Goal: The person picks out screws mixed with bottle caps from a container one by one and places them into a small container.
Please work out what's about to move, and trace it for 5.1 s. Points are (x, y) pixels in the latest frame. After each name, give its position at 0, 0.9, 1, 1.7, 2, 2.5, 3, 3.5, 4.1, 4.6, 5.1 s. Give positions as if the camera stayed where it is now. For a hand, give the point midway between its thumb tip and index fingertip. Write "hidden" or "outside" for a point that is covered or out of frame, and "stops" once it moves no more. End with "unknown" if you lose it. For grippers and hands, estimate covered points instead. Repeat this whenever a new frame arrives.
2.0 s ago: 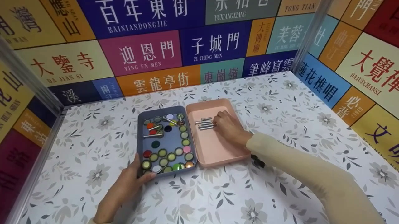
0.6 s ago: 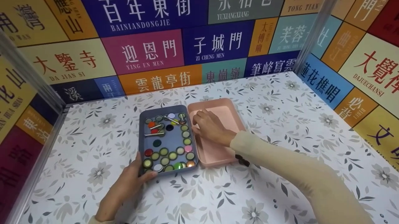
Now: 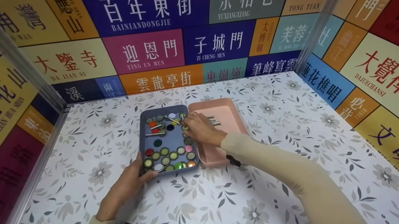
right hand: (188, 126) (178, 132) (177, 132) (173, 130) (172, 129) (167, 129) (165, 129) (165, 128) (167, 127) stops

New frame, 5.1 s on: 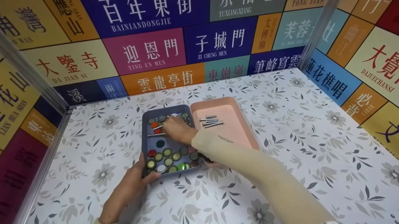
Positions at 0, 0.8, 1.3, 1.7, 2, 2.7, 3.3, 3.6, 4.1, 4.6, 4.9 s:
long silver screw: (156, 134) (155, 135) (154, 132) (160, 127) (164, 125) (169, 123) (181, 119) (185, 121) (190, 122) (195, 124) (200, 125)
right hand: (172, 128) (166, 131) (167, 128) (173, 122) (180, 120) (185, 117) (194, 116) (198, 116) (203, 117) (209, 119) (214, 119)

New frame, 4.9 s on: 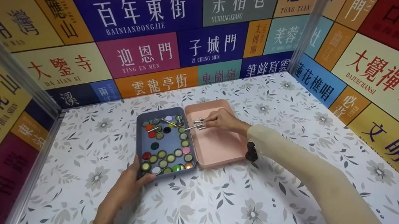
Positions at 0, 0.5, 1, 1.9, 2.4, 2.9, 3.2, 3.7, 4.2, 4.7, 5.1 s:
long silver screw: (194, 127) (200, 126) (203, 130) (203, 131) (204, 131) (204, 130) (204, 130) (206, 127) stops
right hand: (208, 121) (213, 121) (215, 124) (214, 126) (216, 126) (216, 126) (216, 126) (206, 122) (192, 124) (183, 127) (179, 125)

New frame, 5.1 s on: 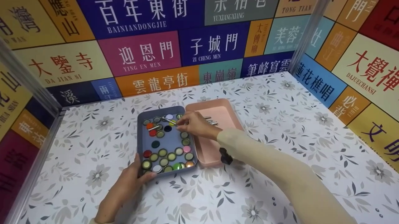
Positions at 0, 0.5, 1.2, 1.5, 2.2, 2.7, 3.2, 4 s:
right hand: (180, 124) (174, 126) (169, 123) (166, 122) (159, 124) stops

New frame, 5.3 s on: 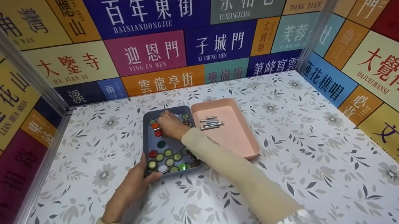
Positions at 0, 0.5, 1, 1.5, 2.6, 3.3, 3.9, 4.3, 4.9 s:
short silver screw: (158, 128) (158, 127) (161, 127) (167, 131) (189, 125) (198, 124) (202, 124) (206, 127) (207, 130)
right hand: (167, 125) (168, 123) (169, 128) (178, 128) (197, 121) (207, 122) (211, 122) (217, 124) (217, 126)

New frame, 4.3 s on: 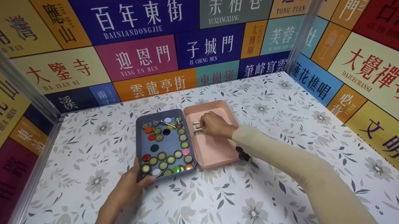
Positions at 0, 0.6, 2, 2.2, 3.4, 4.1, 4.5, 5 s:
right hand: (209, 126) (209, 128) (183, 122) (180, 124) (178, 125) (178, 124) stops

